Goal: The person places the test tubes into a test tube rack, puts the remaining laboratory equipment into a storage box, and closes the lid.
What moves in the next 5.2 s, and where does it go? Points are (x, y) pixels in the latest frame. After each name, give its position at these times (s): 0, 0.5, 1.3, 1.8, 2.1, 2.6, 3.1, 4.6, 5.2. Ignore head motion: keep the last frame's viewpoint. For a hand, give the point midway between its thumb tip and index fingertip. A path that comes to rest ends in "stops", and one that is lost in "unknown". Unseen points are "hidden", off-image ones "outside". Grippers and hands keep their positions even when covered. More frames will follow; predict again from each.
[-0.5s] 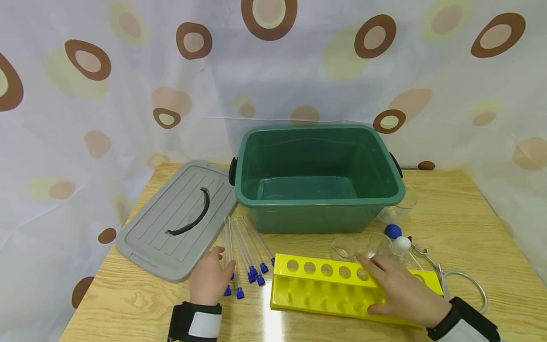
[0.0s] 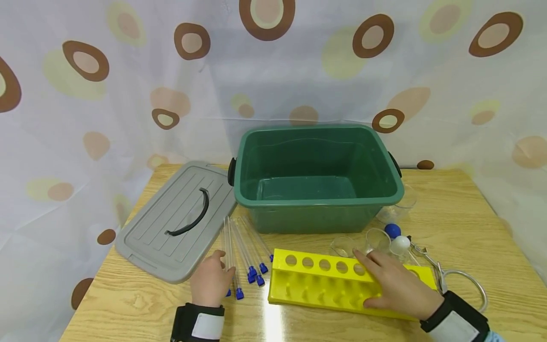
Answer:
clear test tube with blue cap: (229, 248) (227, 249) (228, 249) (224, 243) (231, 238) (234, 236) (237, 235) (278, 240) (282, 248)
left hand: (238, 258) (240, 259) (241, 256) (230, 246) (226, 240) (225, 234) (235, 221) (284, 217) (291, 225)
right hand: (361, 274) (366, 272) (359, 276) (357, 275) (379, 266) (413, 271) (410, 269) stops

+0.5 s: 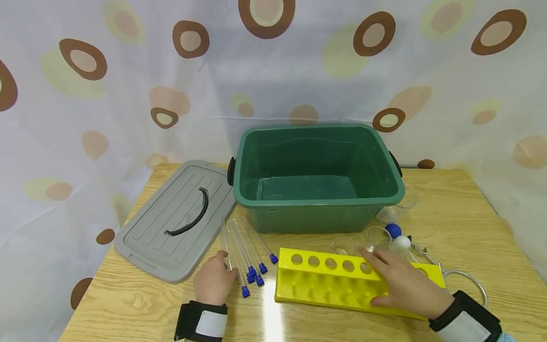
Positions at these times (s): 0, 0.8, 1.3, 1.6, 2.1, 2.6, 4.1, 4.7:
yellow test tube rack: (359, 281) (351, 286) (349, 284) (347, 284) (345, 279) stops
clear test tube with blue cap: (227, 249) (227, 249) (223, 243) (230, 238) (233, 236) (237, 236) (278, 240) (282, 248)
left hand: (240, 259) (241, 256) (230, 246) (225, 240) (225, 234) (234, 222) (284, 218) (291, 225)
right hand: (366, 272) (359, 276) (357, 276) (379, 266) (413, 271) (410, 269) stops

